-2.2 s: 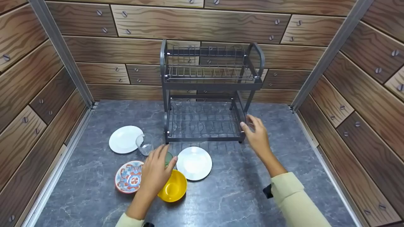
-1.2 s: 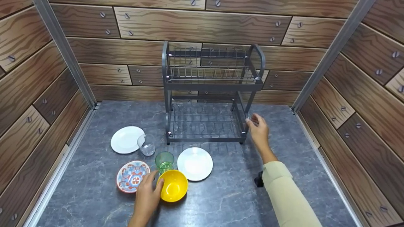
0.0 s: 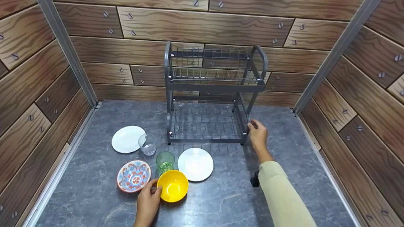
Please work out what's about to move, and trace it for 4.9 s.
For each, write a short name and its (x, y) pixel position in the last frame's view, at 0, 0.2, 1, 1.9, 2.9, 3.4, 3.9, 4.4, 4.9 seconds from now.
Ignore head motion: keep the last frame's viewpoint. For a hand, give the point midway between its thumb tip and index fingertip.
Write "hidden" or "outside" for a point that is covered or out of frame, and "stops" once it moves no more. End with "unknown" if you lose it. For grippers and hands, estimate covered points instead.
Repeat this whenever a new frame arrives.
yellow bowl: (172, 186) (172, 186) (173, 186) (180, 187) (191, 189) (192, 188) (192, 187) (194, 187) (196, 188)
left hand: (167, 184) (167, 184) (167, 184) (175, 185) (189, 199) (191, 200) (194, 199) (197, 197) (198, 189)

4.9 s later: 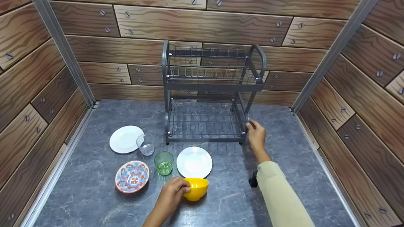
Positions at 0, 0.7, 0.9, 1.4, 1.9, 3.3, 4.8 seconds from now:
yellow bowl: (195, 189) (198, 185) (199, 180) (200, 170) (201, 160) (218, 133) (235, 123)
left hand: (197, 189) (199, 181) (200, 180) (200, 171) (203, 161) (218, 134) (232, 126)

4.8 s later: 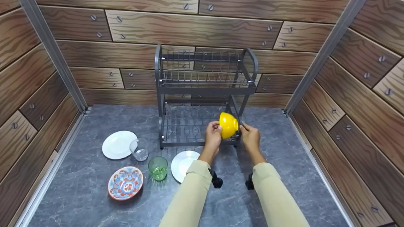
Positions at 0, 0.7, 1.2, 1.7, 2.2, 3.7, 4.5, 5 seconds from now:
left hand: (226, 129) (229, 128) (232, 128) (235, 129) (234, 129) (202, 138) (168, 160) (145, 175)

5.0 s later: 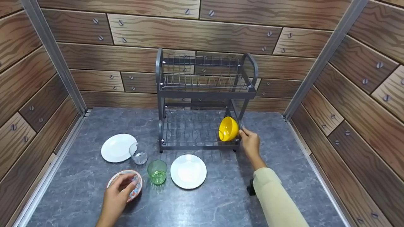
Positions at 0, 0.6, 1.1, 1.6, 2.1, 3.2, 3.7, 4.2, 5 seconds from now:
blue and orange patterned bowl: (124, 186) (124, 186) (124, 186) (124, 185) (123, 185) (125, 187) (123, 188) (122, 182) (140, 165)
left hand: (144, 179) (145, 191) (147, 196) (145, 195) (140, 189) (137, 188) (124, 186) (122, 181) (138, 164)

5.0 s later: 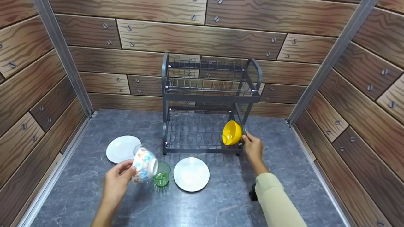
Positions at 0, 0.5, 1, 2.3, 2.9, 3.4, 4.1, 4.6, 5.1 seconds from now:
blue and orange patterned bowl: (145, 166) (167, 154) (188, 149) (212, 132) (222, 131) (225, 132) stops
left hand: (142, 165) (166, 154) (187, 147) (212, 132) (221, 131) (226, 132) (234, 135) (233, 134) (224, 131)

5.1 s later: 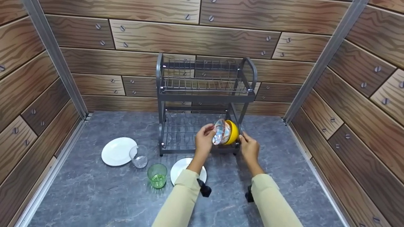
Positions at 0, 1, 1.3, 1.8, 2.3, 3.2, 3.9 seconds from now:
left hand: (220, 130) (198, 157) (190, 165) (164, 172) (159, 177) (162, 178) (163, 174)

